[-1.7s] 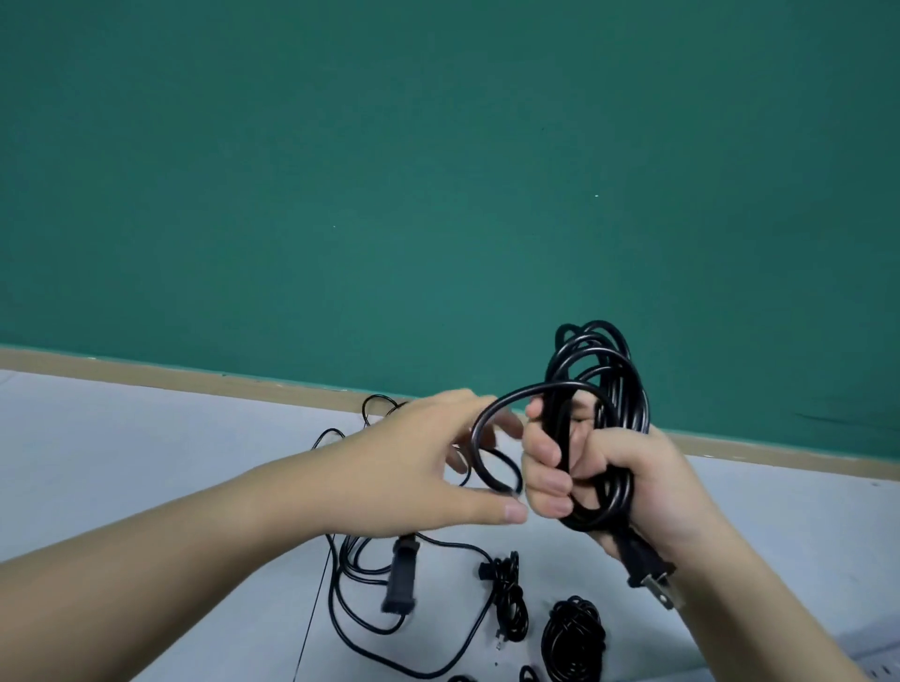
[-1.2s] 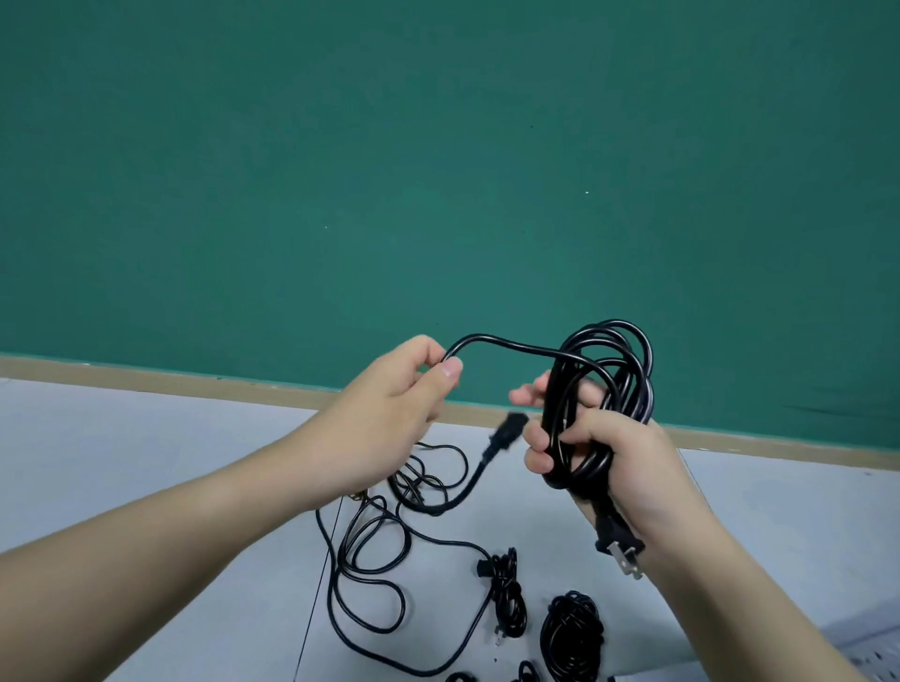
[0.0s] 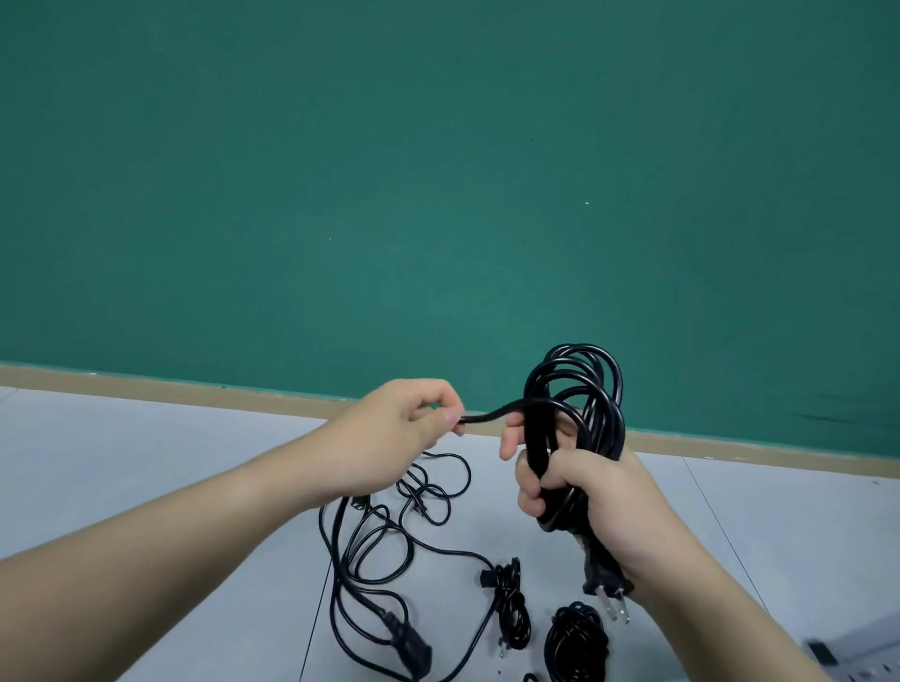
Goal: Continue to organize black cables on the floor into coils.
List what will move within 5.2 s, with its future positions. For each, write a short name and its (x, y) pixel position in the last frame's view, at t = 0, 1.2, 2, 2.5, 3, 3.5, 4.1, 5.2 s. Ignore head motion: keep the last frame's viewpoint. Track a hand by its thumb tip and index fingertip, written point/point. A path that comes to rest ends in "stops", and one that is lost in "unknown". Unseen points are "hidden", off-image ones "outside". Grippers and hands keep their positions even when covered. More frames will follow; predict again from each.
black power cord with two-prong plug: (574, 436) (687, 421) (511, 467) (557, 442) (599, 434) (633, 429) (521, 481) (568, 507)
left hand: (455, 408)/(456, 438) (565, 487)/(527, 504) (526, 428)/(439, 438) (469, 417)/(454, 464) (538, 463)/(529, 521) (533, 475)/(506, 512) (520, 501)/(496, 497) (542, 453)/(533, 439)
right hand: (544, 486)/(503, 452) (642, 433)/(630, 390) (486, 530)/(461, 493) (529, 492)/(480, 446) (563, 460)/(533, 421) (577, 412)/(586, 391) (478, 532)/(492, 515) (528, 523)/(510, 517)

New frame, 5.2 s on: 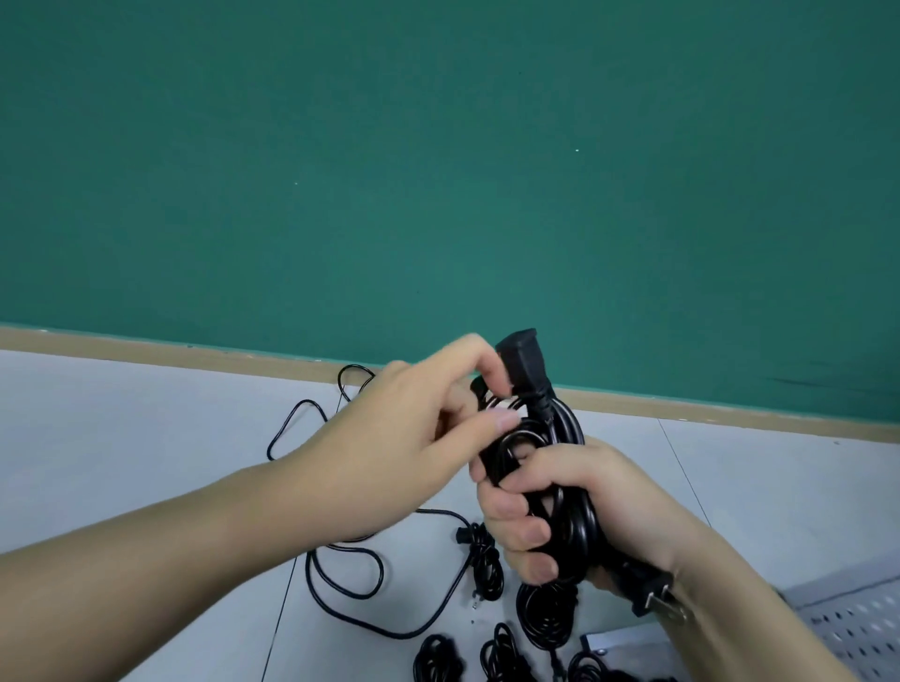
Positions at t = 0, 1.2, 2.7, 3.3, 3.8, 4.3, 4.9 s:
black power cord with two-prong plug: (540, 471) (574, 424) (489, 496) (542, 470) hidden hidden (529, 434)
left hand: (515, 414)/(505, 399) (437, 314)/(435, 347) (464, 352)/(431, 387) (459, 469)/(520, 475) unknown
right hand: (497, 487)/(478, 482) (541, 390)/(529, 385) (445, 567)/(427, 543) (498, 513)/(473, 484) unknown

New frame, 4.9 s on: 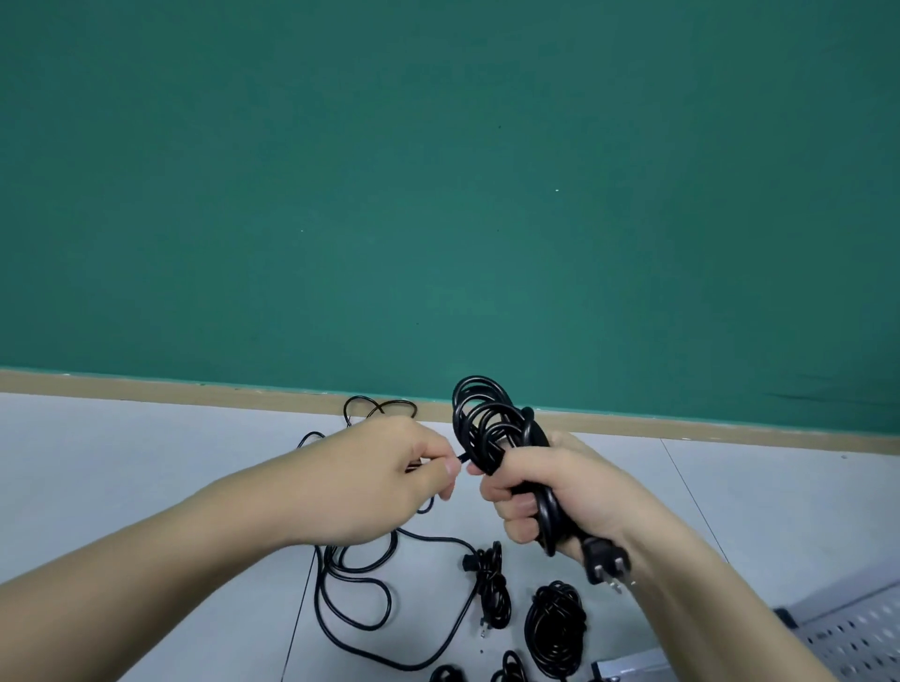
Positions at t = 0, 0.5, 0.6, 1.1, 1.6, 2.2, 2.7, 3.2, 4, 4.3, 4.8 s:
black power cord with two-prong plug: (513, 453) (461, 453) (463, 454) (461, 423) (464, 410) (466, 460) (453, 420) (449, 429) (443, 435) (432, 430) (445, 418)
left hand: (460, 458)/(440, 501) (492, 440)/(395, 481) (491, 448)/(405, 484) (461, 379)/(443, 462) (487, 398)/(424, 442) (462, 459)/(399, 508) (480, 422)/(444, 486) (487, 427)/(449, 475) (457, 415)/(432, 482) (455, 419)/(410, 470) (450, 410)/(432, 459)
right hand: (489, 489)/(490, 476) (426, 487)/(438, 446) (412, 503)/(436, 443) (426, 483)/(439, 469) (464, 445)/(503, 454) (436, 569)/(445, 562) (449, 460)/(472, 484) (415, 477)/(431, 486) (427, 470)/(443, 493) (427, 461)/(453, 472) (445, 451)/(475, 452)

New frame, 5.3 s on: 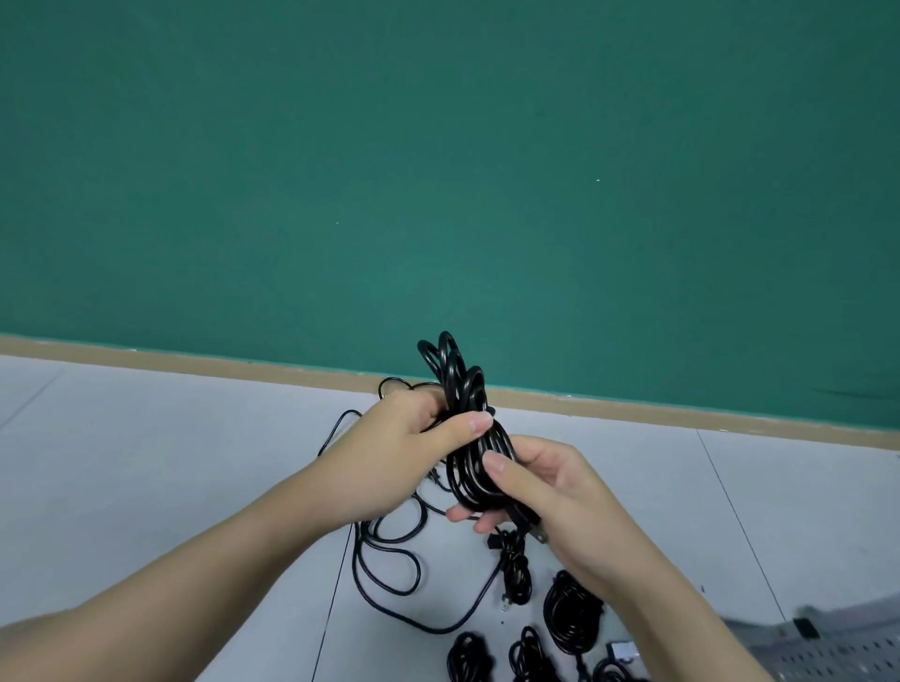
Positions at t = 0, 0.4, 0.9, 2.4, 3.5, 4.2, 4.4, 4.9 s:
black power cord with two-prong plug: (471, 425) (483, 408) (502, 391) (492, 425) (519, 456) (473, 451) (464, 446) (468, 493)
left hand: (483, 413)/(487, 436) (498, 385)/(487, 417) (448, 406)/(445, 438) (502, 434)/(457, 441) (525, 522)/(505, 426) (493, 507)/(479, 432) (488, 489)/(473, 427) (487, 513)/(489, 454)
right hand: (474, 455)/(460, 467) (477, 433)/(479, 447) (498, 410)/(508, 443) (475, 486)/(457, 443) (538, 532)/(508, 493) (496, 507)/(474, 497) (474, 505)/(464, 476) (464, 530)/(454, 505)

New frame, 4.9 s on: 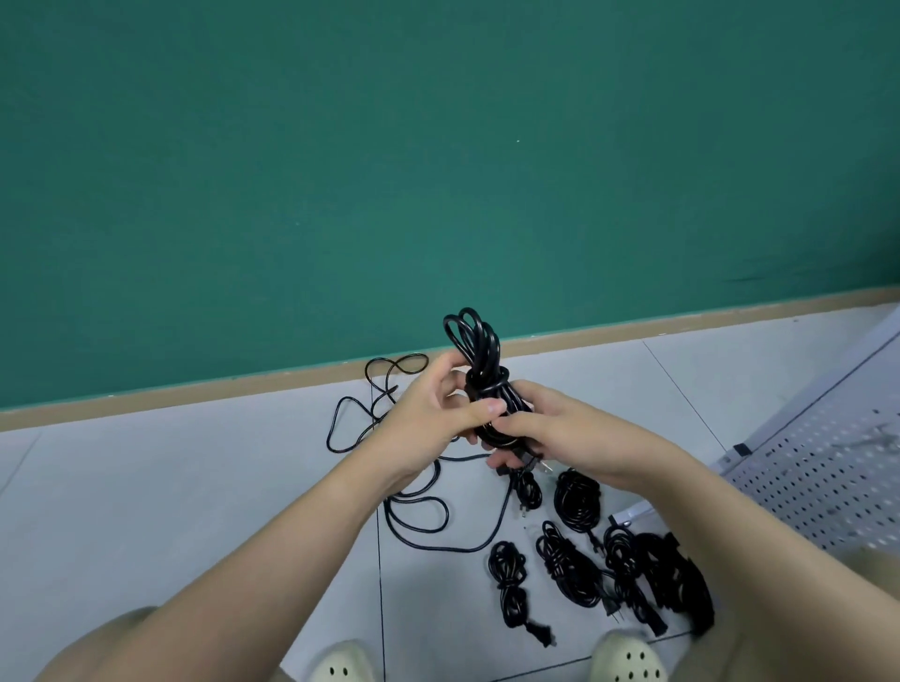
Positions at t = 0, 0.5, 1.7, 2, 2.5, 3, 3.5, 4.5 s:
black power cord with two-prong plug: (488, 384) (467, 476) (463, 584) stops
black power cord: (415, 492) (415, 492) (415, 492) (414, 439) (430, 409) (444, 342) (430, 296) (452, 273)
left hand: (503, 401)/(492, 363) (462, 463)/(472, 476) (448, 567)/(442, 591) (412, 536)/(415, 521) (419, 476)/(415, 477) (434, 355)/(405, 316) (432, 283)/(422, 316) (410, 250)/(452, 292)
right hand: (490, 416)/(477, 406) (483, 485)/(468, 498) (479, 575)/(487, 582) (442, 513)/(445, 510) (460, 399)/(476, 403) (493, 210)/(534, 225) (530, 140)/(501, 183) (467, 260)/(475, 305)

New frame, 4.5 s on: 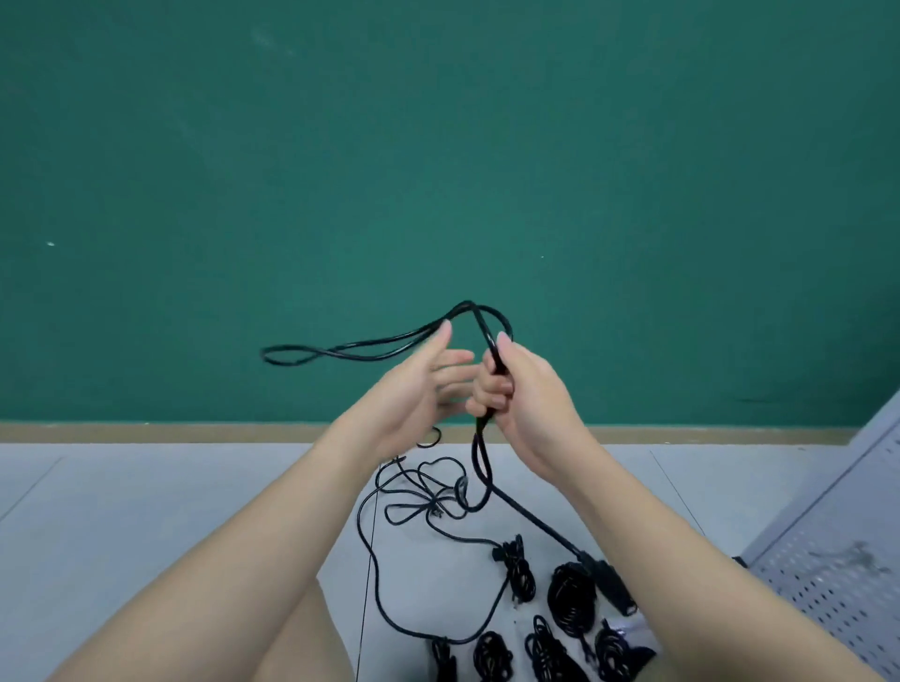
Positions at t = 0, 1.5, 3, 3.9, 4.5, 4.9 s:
black power cord: (485, 345) (482, 395) (465, 402) (487, 399) (519, 401) (556, 383)
left hand: (453, 327)/(479, 363) (489, 398)/(494, 432) (480, 393)/(452, 377) (463, 360)/(464, 406) (505, 409)/(511, 430) (482, 403)/(456, 428)
right hand: (495, 339)/(498, 371) (545, 341)/(547, 374) (469, 424)/(464, 448) (485, 402)/(503, 408) (503, 383)/(487, 407) (564, 352)/(563, 368)

